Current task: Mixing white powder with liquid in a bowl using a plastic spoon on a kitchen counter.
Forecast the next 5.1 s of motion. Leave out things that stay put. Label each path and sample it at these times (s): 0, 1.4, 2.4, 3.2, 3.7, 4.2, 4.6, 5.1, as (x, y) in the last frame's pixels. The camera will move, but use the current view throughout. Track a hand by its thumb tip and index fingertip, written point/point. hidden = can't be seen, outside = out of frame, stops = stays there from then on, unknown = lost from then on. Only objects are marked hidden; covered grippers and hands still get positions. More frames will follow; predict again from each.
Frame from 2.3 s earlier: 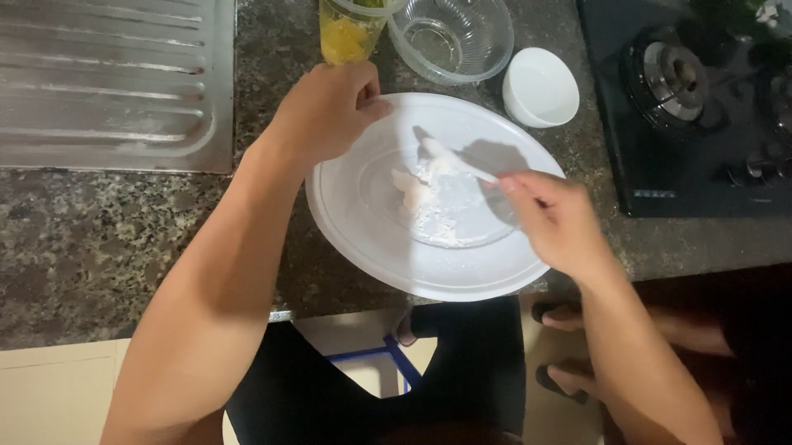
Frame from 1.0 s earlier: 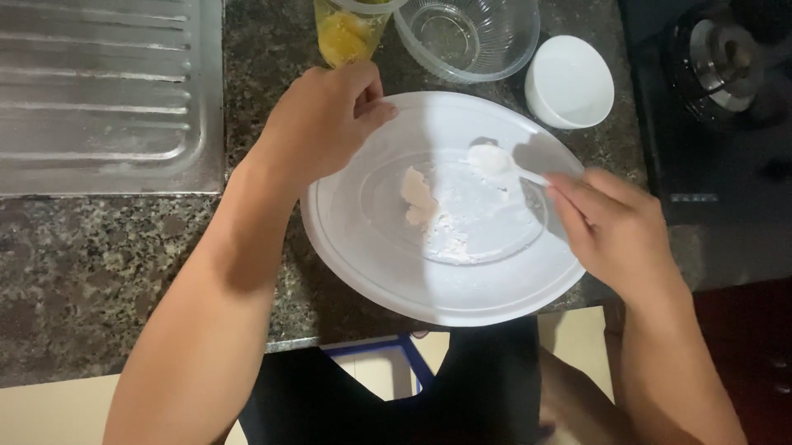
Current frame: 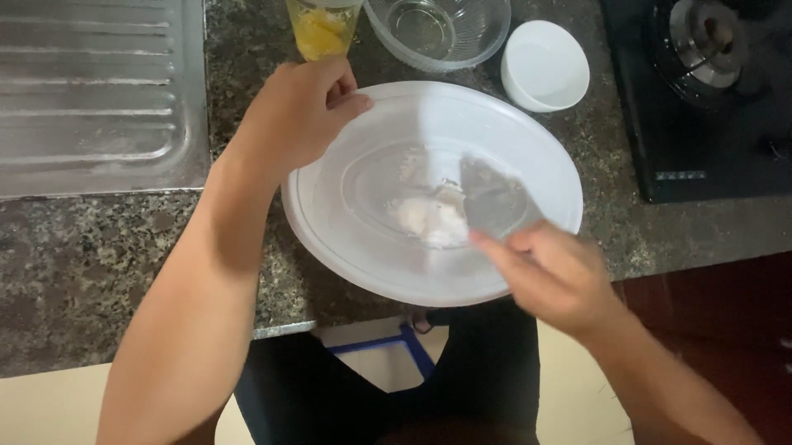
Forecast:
white plastic spoon: (468, 235) (510, 228) (494, 257) (506, 238) (513, 205) (508, 189) (480, 165) (483, 155)
white oval plastic plate: (432, 193) (451, 187) (447, 192) (445, 191) (440, 194) (436, 194) stops
lump of white dough: (427, 215) (462, 198) (465, 201) (465, 199) (462, 202) (449, 200) (425, 202) (433, 201)
left hand: (365, 98)/(343, 110) (357, 240)/(348, 219) (346, 246)/(341, 229) (348, 248)/(343, 234) (340, 249)/(335, 235) (333, 248)/(330, 246) (318, 247)/(308, 227) (313, 253)/(320, 227)
right hand: (471, 241)/(499, 287) (544, 238)/(531, 230) (530, 274)/(523, 271) (544, 251)/(532, 234) (554, 222)/(541, 211) (543, 184)/(531, 174) (510, 155)/(497, 151) (518, 135)/(499, 137)

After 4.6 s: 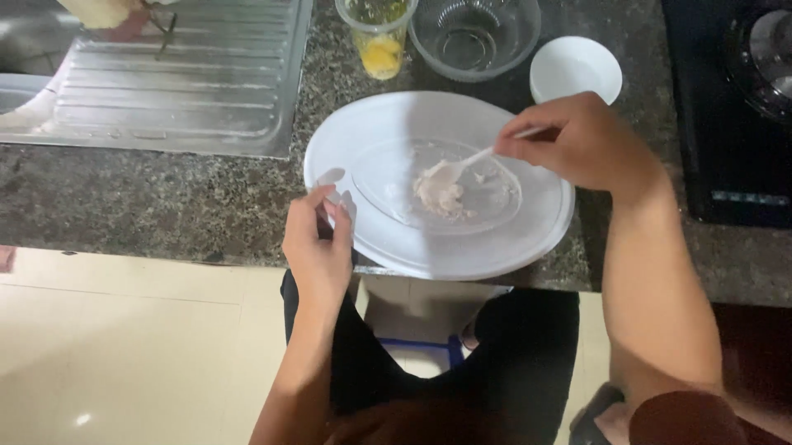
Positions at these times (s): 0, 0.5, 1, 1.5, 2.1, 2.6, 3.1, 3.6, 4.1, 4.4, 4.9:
white plastic spoon: (476, 157) (479, 149) (480, 165) (481, 177) (477, 193) (468, 185) (468, 187) (448, 166) (451, 161) (453, 176) (446, 174)
lump of white dough: (438, 190) (448, 186) (441, 189) (437, 188) (438, 188) (435, 185) (437, 184) (425, 174) (423, 153) (426, 177) (424, 180)
left hand: (338, 205)/(333, 189) (333, 208)/(339, 189) (339, 174)/(345, 162) (360, 89)/(353, 88) (373, 86)/(347, 106) (380, 98)/(379, 104) stops
right hand: (500, 149)/(494, 147) (509, 133)/(497, 135) (506, 143)/(496, 149) (497, 153)/(494, 155) (514, 181)/(502, 169) (500, 200)/(494, 182) (502, 199)/(482, 188) (477, 170)/(468, 174) (479, 176)/(462, 163) (481, 196)/(470, 175) (470, 184)/(467, 185)

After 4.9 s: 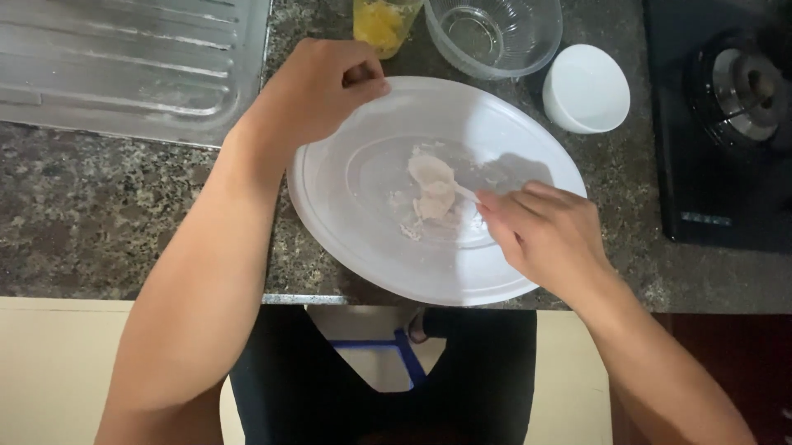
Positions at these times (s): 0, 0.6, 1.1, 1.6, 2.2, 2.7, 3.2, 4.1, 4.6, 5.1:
white plastic spoon: (460, 190) (489, 182) (500, 186) (520, 177) (534, 154) (536, 150) (551, 143) (557, 142) (551, 142) (544, 162)
lump of white dough: (433, 195) (464, 187) (455, 187) (464, 194) (483, 176) (468, 182) (454, 188) (456, 200) (440, 193) (454, 202)
left hand: (384, 84)/(378, 94) (384, 83)/(380, 95) (380, 67)/(370, 84) (460, 178)/(453, 139) (486, 192)/(498, 170) (470, 185)/(476, 185) (449, 203)/(451, 175) (442, 193)/(458, 180) (438, 215)/(439, 174) (455, 206)/(452, 198)
right hand: (490, 205)/(484, 204) (530, 202)/(525, 206) (529, 195)/(523, 193) (555, 139)/(531, 171) (570, 99)/(545, 159) (581, 93)/(555, 146) (601, 82)/(575, 137) (601, 86)/(570, 138) (596, 89)/(569, 135) (577, 105)/(556, 151)

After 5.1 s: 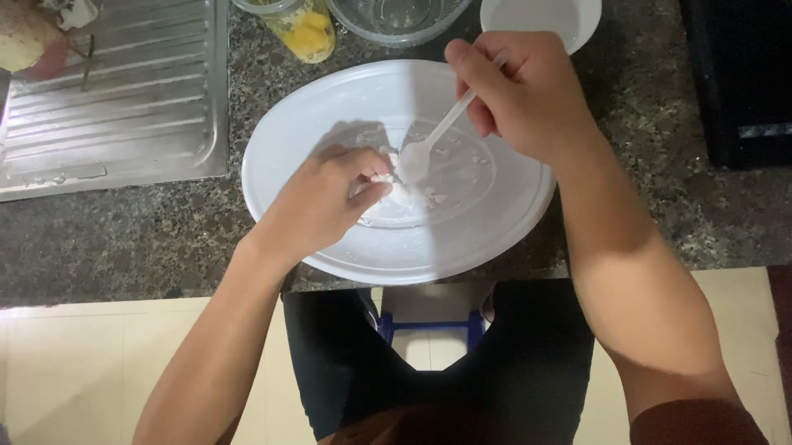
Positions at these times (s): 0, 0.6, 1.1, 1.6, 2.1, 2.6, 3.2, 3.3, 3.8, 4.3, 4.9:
white plastic spoon: (445, 124) (437, 113) (437, 130) (452, 112) (457, 100) stops
lump of white dough: (386, 183) (386, 175) (377, 164) (385, 156) (378, 163) (383, 162) (406, 188) (403, 188) (408, 190) (410, 180) (381, 177)
left hand: (385, 188)/(386, 180) (370, 198)/(380, 163) (366, 160)/(371, 148) (383, 170)/(383, 141) (374, 168)/(382, 147) (371, 165)/(366, 142) (393, 187)/(395, 167) (429, 211)/(412, 166) (399, 217)/(404, 168) (399, 192)/(405, 172) (384, 192)/(371, 180)
right hand: (452, 53)/(463, 107) (441, 62)/(453, 106) (437, 68)/(454, 119) (470, 35)/(478, 90) (481, 19)/(485, 81) (477, 20)/(486, 82) (485, 15)/(490, 77) (489, 12)/(491, 77) (488, 11)/(489, 78) (482, 18)/(490, 77) (491, 12)/(495, 69)

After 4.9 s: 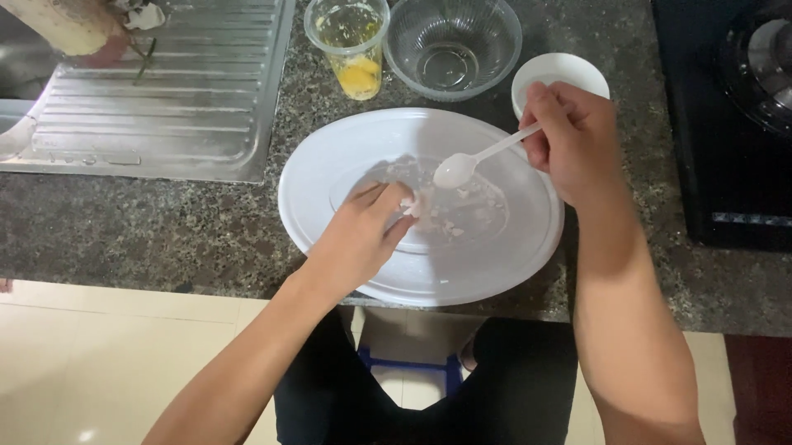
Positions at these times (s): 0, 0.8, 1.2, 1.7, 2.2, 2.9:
white plastic spoon: (493, 150) (501, 153) (505, 140) (503, 139) (498, 136) (590, 203)
lump of white dough: (413, 206) (421, 218) (426, 221) (422, 220) (419, 215) hidden
left hand: (412, 220)/(405, 208) (419, 229)/(416, 213) (427, 238)/(429, 190) (431, 233)/(424, 210) (424, 222)/(432, 210) (393, 213)/(410, 204)
right hand: (532, 88)/(527, 133) (545, 84)/(536, 128) (557, 73)/(547, 119) (551, 76)/(541, 121) (537, 88)/(528, 122) (638, 182)/(642, 222)

